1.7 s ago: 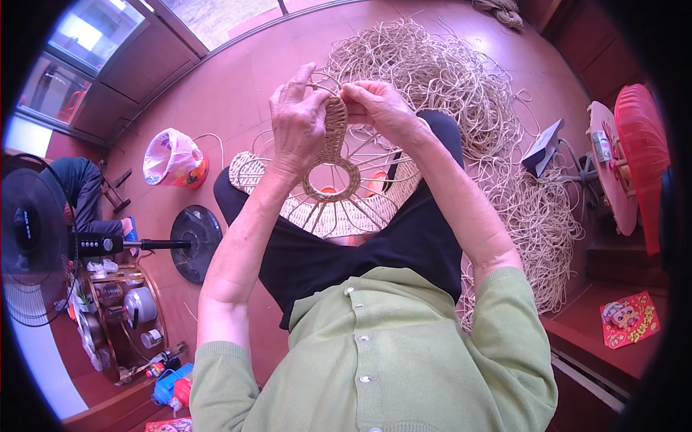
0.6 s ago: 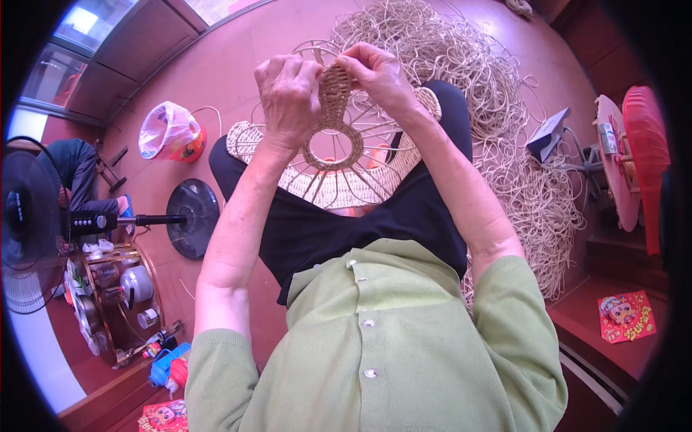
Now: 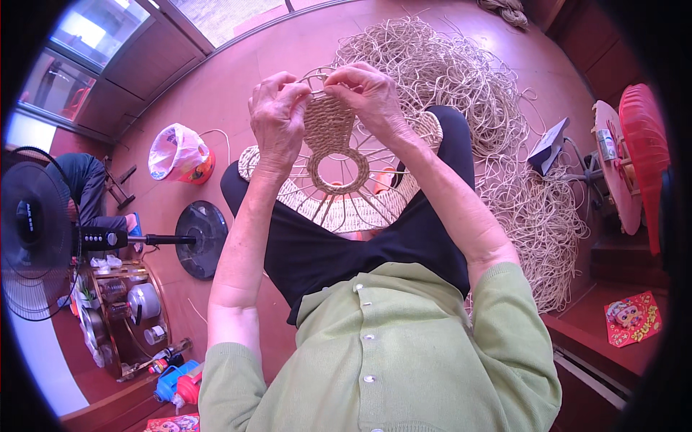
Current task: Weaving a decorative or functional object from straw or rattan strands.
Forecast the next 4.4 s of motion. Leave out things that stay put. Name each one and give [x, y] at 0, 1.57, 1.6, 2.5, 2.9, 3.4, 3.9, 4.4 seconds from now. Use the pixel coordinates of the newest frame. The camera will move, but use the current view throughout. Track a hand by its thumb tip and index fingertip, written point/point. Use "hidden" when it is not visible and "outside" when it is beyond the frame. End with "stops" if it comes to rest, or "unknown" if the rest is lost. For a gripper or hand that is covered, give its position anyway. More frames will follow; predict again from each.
left hand: [304, 95]/[305, 88] [312, 94]/[319, 90] [310, 91]/[319, 86] [322, 98]/[326, 95] [321, 100]/[323, 100] [324, 103]/[323, 103] [260, 124]/[269, 122] [279, 136]/[282, 128]
right hand: [328, 89]/[333, 80] [318, 92]/[328, 95] [320, 93]/[330, 96] [333, 93]/[327, 99] [342, 88]/[337, 93] [342, 95]/[337, 100] [355, 98]/[353, 104] [360, 122]/[367, 125]

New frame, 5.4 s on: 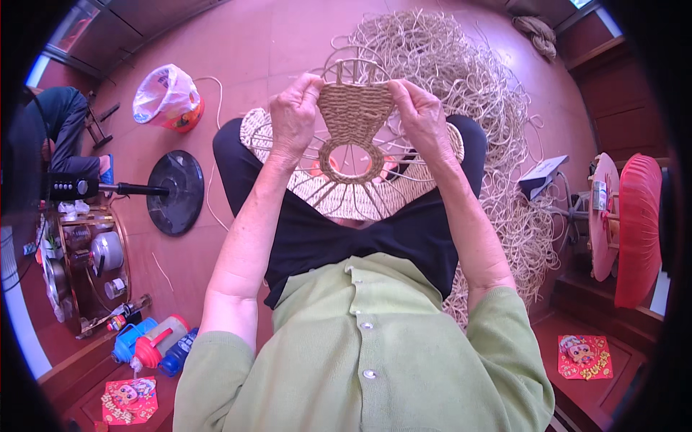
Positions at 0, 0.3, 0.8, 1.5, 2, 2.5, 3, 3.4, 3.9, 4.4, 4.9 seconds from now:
woven straw basket on a wire frame: [350, 160] [350, 159] [349, 159] [353, 155] [351, 152] [332, 69] [371, 140] [358, 142] [363, 132] [353, 148] [361, 145]
left hand: [319, 78]/[323, 82] [323, 74]/[330, 80] [320, 73]/[328, 81] [327, 71]/[332, 75] [356, 148]/[356, 141] [372, 73]/[350, 86] [323, 117]/[325, 130] [323, 224]/[332, 235] [342, 188]/[349, 186] [332, 194]/[342, 202] [340, 207]/[352, 196]
right hand: [392, 78]/[384, 82] [389, 80]/[380, 81] [368, 70]/[362, 79] [359, 70]/[356, 75] [341, 54]/[334, 49] [413, 158]/[407, 147] [382, 203]/[371, 199] [370, 226]/[362, 215] [400, 211]/[388, 194] [378, 232]/[363, 214] [386, 234]/[371, 216]

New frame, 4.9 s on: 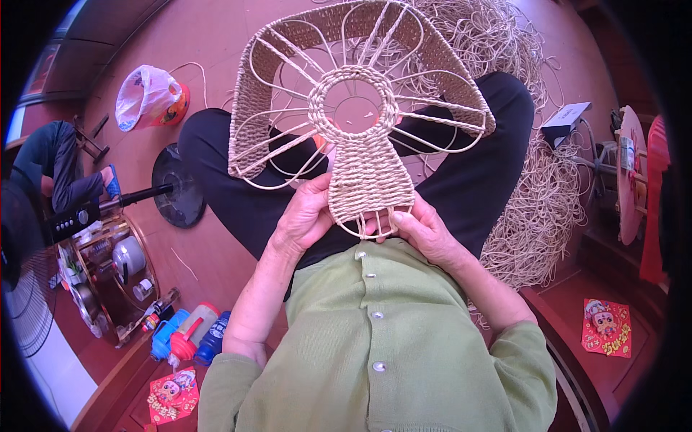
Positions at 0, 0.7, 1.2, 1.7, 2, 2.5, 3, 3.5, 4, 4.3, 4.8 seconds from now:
woven straw basket on a wire frame: [354, 108] [353, 107] [353, 107] [352, 106] [352, 109] [351, 106] [379, 93] [397, 92] [390, 98] [384, 98] [386, 92]
left hand: [339, 184]/[353, 168] [327, 176]/[331, 155] [331, 177]/[343, 172] [309, 169]/[321, 165] [341, 216]/[359, 223] [356, 216]/[368, 228] [294, 240]/[312, 246] [301, 263]/[295, 256] [301, 218]/[292, 212] [269, 238]/[256, 235] [297, 223]/[299, 224]
right hand: [395, 211]/[377, 189] [388, 183]/[373, 171] [364, 185]/[360, 168] [399, 146]/[383, 143] [404, 210]/[387, 216] [397, 213]/[385, 223] [466, 164]/[434, 178] [469, 142]/[453, 149] [469, 147]/[454, 159] [466, 143]/[452, 156] [469, 146]/[456, 152]

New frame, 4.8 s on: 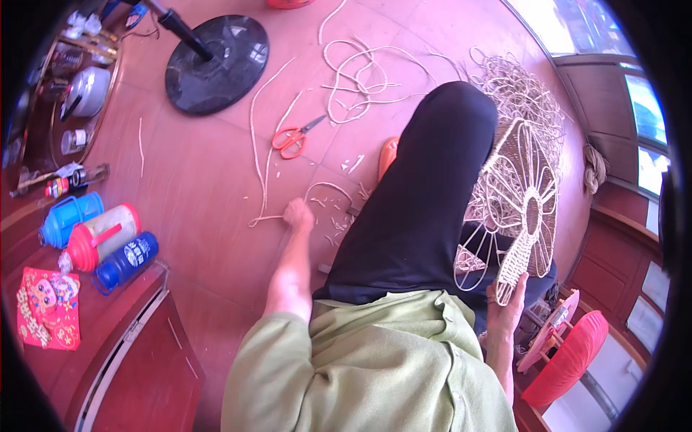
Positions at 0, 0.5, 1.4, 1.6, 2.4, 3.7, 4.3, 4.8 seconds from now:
medium-length straw strand: [261, 200] [269, 191] [270, 110] [417, 234] [317, 56] [185, 146] stops
long straw strand: [362, 78] [362, 78] [362, 78] [362, 78] [362, 78] [398, 12] [394, 72] [419, 99]
left hand: [298, 198]/[297, 200] [286, 208]/[284, 208] [412, 189]/[413, 190] [500, 293]/[509, 283] [106, 140]/[108, 142] outside [182, 144]/[185, 149] [284, 147]/[276, 134]
right hand: [528, 274]/[514, 268] [524, 274]/[510, 261] [540, 282]/[534, 275] [557, 299]/[544, 281] [590, 131]/[575, 114] [598, 145]/[595, 117] [598, 90]/[589, 86] [558, 54]/[545, 49]

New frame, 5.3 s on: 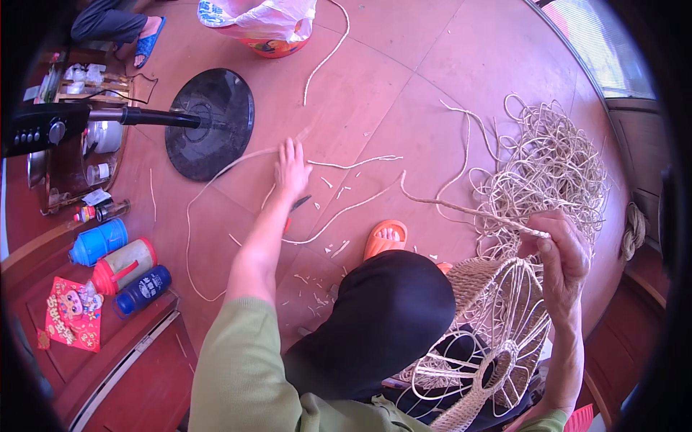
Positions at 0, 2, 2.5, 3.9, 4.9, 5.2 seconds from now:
long straw strand: [402, 178] [446, 359] stops
thick twisted straw strand: [341, 38] [341, 38] [341, 38] [357, 115] outside outside
left hand: [306, 167]/[299, 143] [361, 205]/[363, 190] [259, 236]/[248, 230] [362, 155]/[363, 139] [370, 429]/outside outside
right hand: [540, 232]/[530, 225] [567, 394]/[570, 384] [553, 373]/[551, 366] [544, 375]/[540, 370] outside outside

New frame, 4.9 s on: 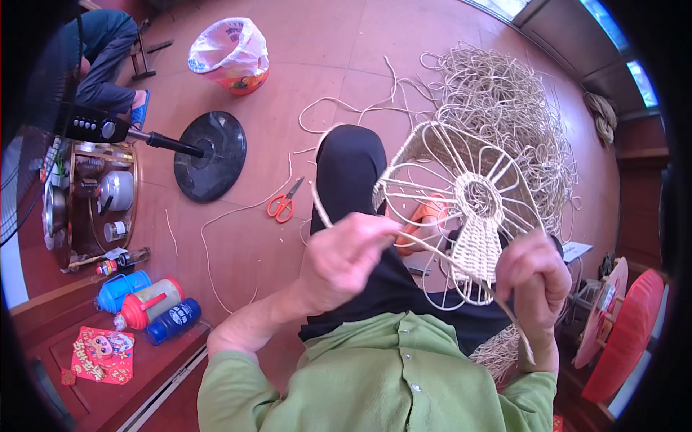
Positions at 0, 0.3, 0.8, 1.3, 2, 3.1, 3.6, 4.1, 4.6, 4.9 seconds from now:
thick twisted straw strand: [422, 243] [448, 330] [460, 241] [437, 244] [447, 257] [418, 346] [446, 354] [430, 324] [448, 326] [452, 337]
left hand: [391, 247]/[401, 237] [419, 310]/[429, 308] [273, 183]/[278, 178] [255, 187]/[258, 186] [221, 206]/[217, 204] [411, 282]/[419, 271] [431, 282]/[437, 276] [433, 287]/[438, 283] [421, 287]/[427, 285] [420, 285]/[428, 278]
right hand: [513, 271]/[508, 271] [445, 318]/[444, 306] [590, 275]/[590, 265] [578, 278]/[576, 266] [558, 295]/[555, 285] [421, 300]/[412, 308] [445, 312]/[454, 306] [486, 303]/[484, 298] [453, 331]/[450, 326] [455, 346]/[451, 341]

